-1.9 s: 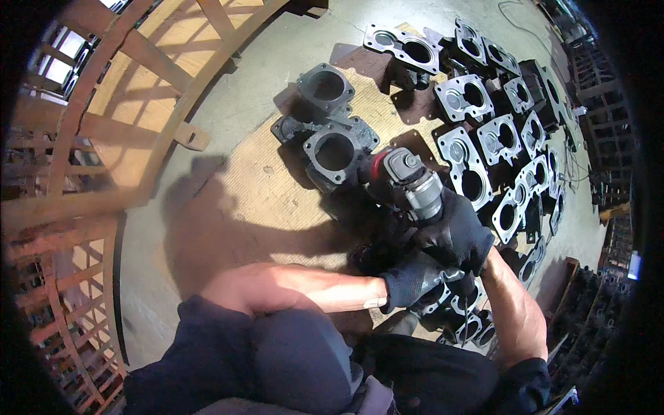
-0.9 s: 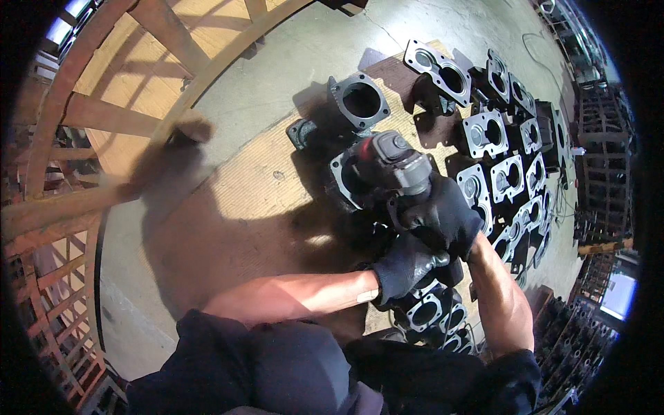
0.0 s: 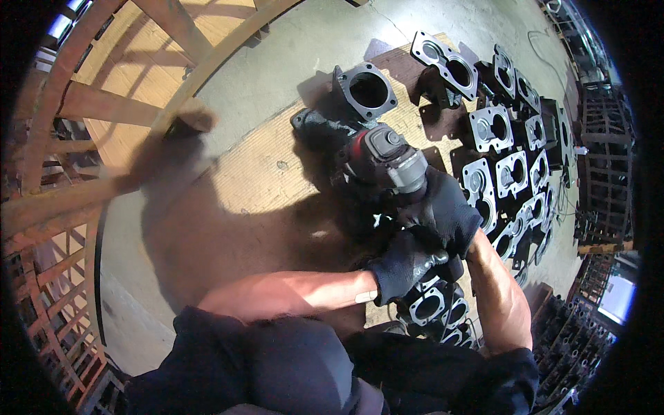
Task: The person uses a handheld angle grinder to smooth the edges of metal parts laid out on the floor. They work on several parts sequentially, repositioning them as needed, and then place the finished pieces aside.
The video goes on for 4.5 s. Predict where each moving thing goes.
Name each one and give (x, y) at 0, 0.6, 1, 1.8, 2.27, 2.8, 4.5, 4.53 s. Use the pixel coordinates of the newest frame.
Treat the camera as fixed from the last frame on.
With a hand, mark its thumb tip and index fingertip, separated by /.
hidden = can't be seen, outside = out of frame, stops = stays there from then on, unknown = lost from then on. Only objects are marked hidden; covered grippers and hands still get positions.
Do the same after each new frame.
angle grinder: (398, 168) (377, 179) (383, 213) (395, 210) (426, 212) (418, 206) (390, 168) (384, 168)
left hand: (441, 258)/(445, 254) (437, 257)/(436, 254) (435, 284)/(437, 277) (436, 288)/(439, 283) (455, 294)/(454, 289) (444, 287)/(447, 280) (439, 248)/(440, 240) (435, 248)/(437, 241)
right hand: (399, 216)/(403, 185) (384, 219)/(387, 190) (389, 252)/(401, 220) (403, 253)/(410, 221) (423, 254)/(426, 223) (415, 244)/(420, 217) (399, 211)/(399, 181) (397, 214)/(397, 184)

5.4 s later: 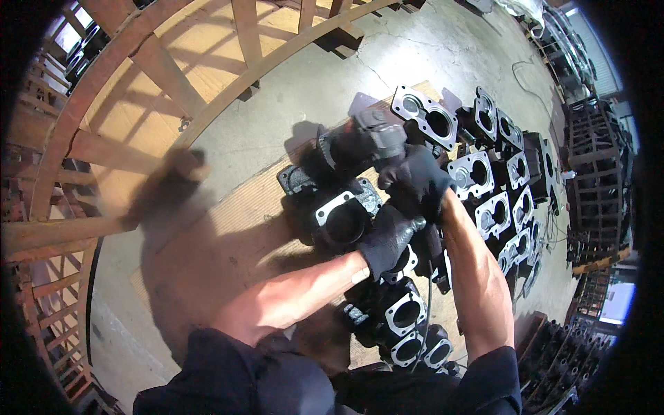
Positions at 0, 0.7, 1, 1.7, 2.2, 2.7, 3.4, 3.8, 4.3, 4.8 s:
angle grinder: (384, 145) (361, 159) (359, 148) (357, 170) (357, 160) (361, 172) (359, 159) (372, 181) (373, 184) (385, 190)
left hand: (422, 222)/(423, 217) (414, 237)/(411, 227) (408, 229)/(407, 220) (406, 247)/(402, 232) (410, 242)/(405, 226) (412, 253)/(408, 234) (410, 241)/(407, 230) (415, 260)/(417, 250) (416, 263)/(413, 247) (426, 272)/(423, 256)
right hand: (386, 183)/(387, 175) (373, 187)/(372, 175) (370, 186)/(369, 174) (362, 207)/(365, 194) (361, 192)/(367, 181) (361, 199)/(368, 194) (359, 197)/(368, 185) (373, 218)/(379, 201) (370, 218)/(377, 201) (383, 228)/(388, 209)

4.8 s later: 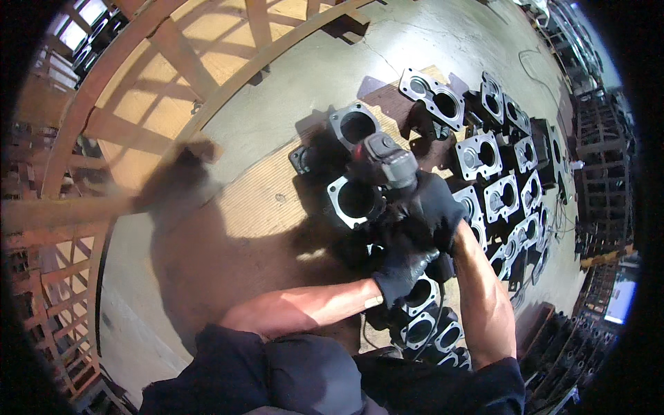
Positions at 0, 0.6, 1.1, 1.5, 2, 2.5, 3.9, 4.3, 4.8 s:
angle grinder: (395, 167) (392, 170) (391, 169) (413, 160) (414, 151) (415, 148) (413, 151) (369, 145) (389, 130)
left hand: (437, 250)/(434, 234) (435, 250)/(435, 238) (434, 255)/(434, 242) (446, 240)/(447, 222) (440, 236)/(440, 223) (443, 233)/(444, 222) (446, 222)/(442, 214) (412, 214)/(409, 199) (414, 196)/(420, 195)
right hand: (394, 203)/(399, 185) (393, 210)/(401, 188) (394, 206)/(401, 185) (405, 195)/(412, 183) (409, 194)/(410, 185) (411, 193)/(412, 184) (412, 186)/(417, 181) (369, 177)/(378, 169) (385, 161)/(392, 155)

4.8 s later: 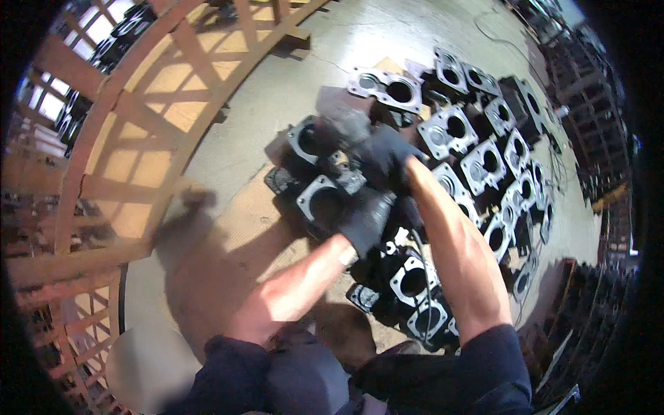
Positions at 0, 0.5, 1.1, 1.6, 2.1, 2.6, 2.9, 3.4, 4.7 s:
angle grinder: (355, 133) (468, 145) (586, 353) outside outside outside outside outside outside
left hand: (392, 189)/(400, 187) (467, 254)/(475, 232) (484, 317)/(507, 303) (518, 268)/(529, 260) (502, 281)/(512, 273) (466, 346)/(480, 339) (467, 362)/(484, 354) (470, 360)/(475, 352) (552, 323)/(558, 314)
right hand: (358, 163)/(365, 155) (438, 204)/(442, 180) (565, 366)/(564, 346) outside/(480, 412) (464, 408)/(462, 398) (453, 411)/(453, 399) (449, 413)/(450, 401) outside (480, 413)/outside

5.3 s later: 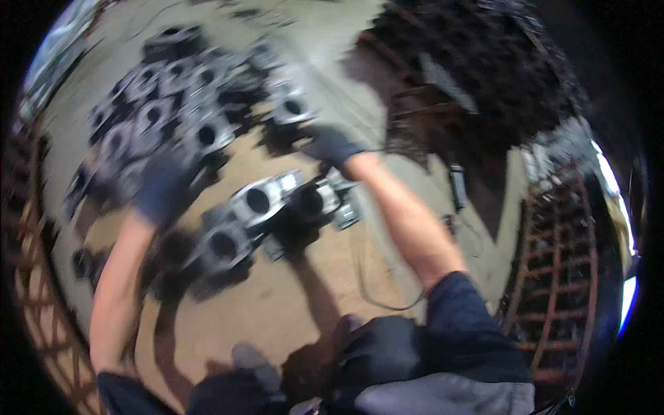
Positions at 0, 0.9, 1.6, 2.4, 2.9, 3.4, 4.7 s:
flanged metal casting: (340, 182) (340, 182) (340, 182) (340, 182) (340, 182) (341, 189) (362, 233)
left hand: (202, 178)/(202, 162) (246, 199)/(241, 190) (244, 209)/(241, 189) (238, 206)/(241, 189) (359, 176)/(356, 153) (343, 171)/(335, 160) (324, 226)/(327, 196)
right hand: (302, 147)/(302, 135) (301, 167)/(305, 154) (338, 198)/(338, 176) (364, 200)/(367, 194) (423, 194)/(428, 186) (390, 190)/(394, 183) (354, 268)/(357, 259)

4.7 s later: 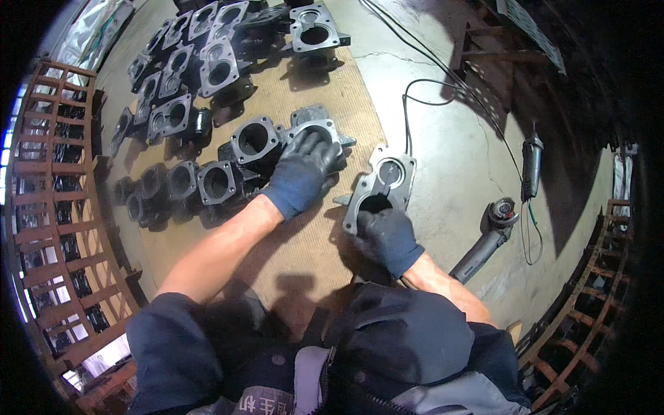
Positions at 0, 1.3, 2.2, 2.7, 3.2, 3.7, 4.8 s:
flanged metal casting: (314, 143) (343, 109) (348, 123) (343, 122) (344, 113) stops
flanged metal casting: (256, 143) (256, 143) (256, 143) (256, 143) (270, 147) (271, 143) (271, 213)
left hand: (330, 174)/(336, 140) (341, 61)/(326, 73) (342, 107)/(333, 95) (339, 88)/(333, 76) (278, 151)/(265, 117) (260, 131)/(265, 116) (278, 263)/(281, 257)
right hand: (356, 232)/(362, 222) (376, 140)/(365, 116) (353, 96)/(364, 93) (358, 88)/(366, 82) (382, 93)/(394, 88) (390, 132)/(397, 122) (287, 242)/(282, 222)

